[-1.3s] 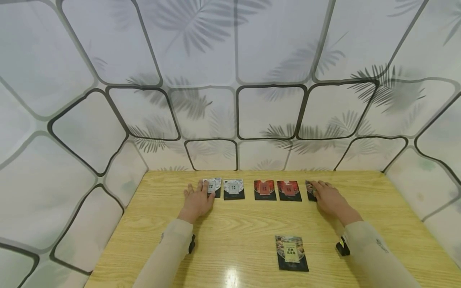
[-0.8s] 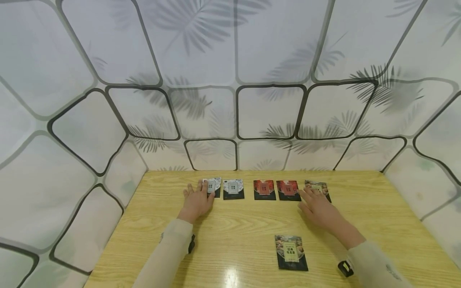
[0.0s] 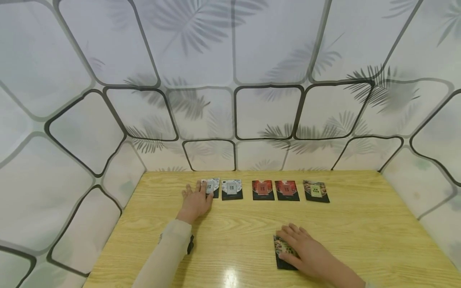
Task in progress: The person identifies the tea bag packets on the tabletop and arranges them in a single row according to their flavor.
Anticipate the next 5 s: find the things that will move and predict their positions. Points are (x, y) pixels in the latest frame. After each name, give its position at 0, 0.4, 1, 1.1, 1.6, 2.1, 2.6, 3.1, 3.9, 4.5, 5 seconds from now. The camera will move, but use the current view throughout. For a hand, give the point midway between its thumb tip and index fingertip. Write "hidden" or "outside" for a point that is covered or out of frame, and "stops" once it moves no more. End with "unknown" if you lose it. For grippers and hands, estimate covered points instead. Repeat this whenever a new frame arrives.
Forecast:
black tea packet with yellow label: (290, 252) (290, 252) (290, 252) (291, 252) (291, 246) (303, 238) (312, 231) (325, 225) (341, 219) (346, 209) (346, 203)
right hand: (277, 241) (274, 250) (275, 254) (276, 254) (281, 248) (293, 239) (302, 232) (314, 225) (331, 218) (339, 209) (339, 201)

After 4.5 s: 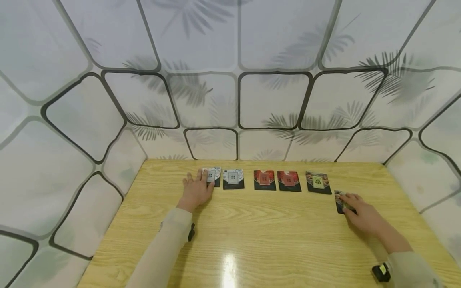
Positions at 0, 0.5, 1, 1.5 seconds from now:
black tea packet with yellow label: (348, 202) (348, 196) (346, 189) (343, 186)
right hand: (341, 202) (341, 194) (339, 188) (337, 184)

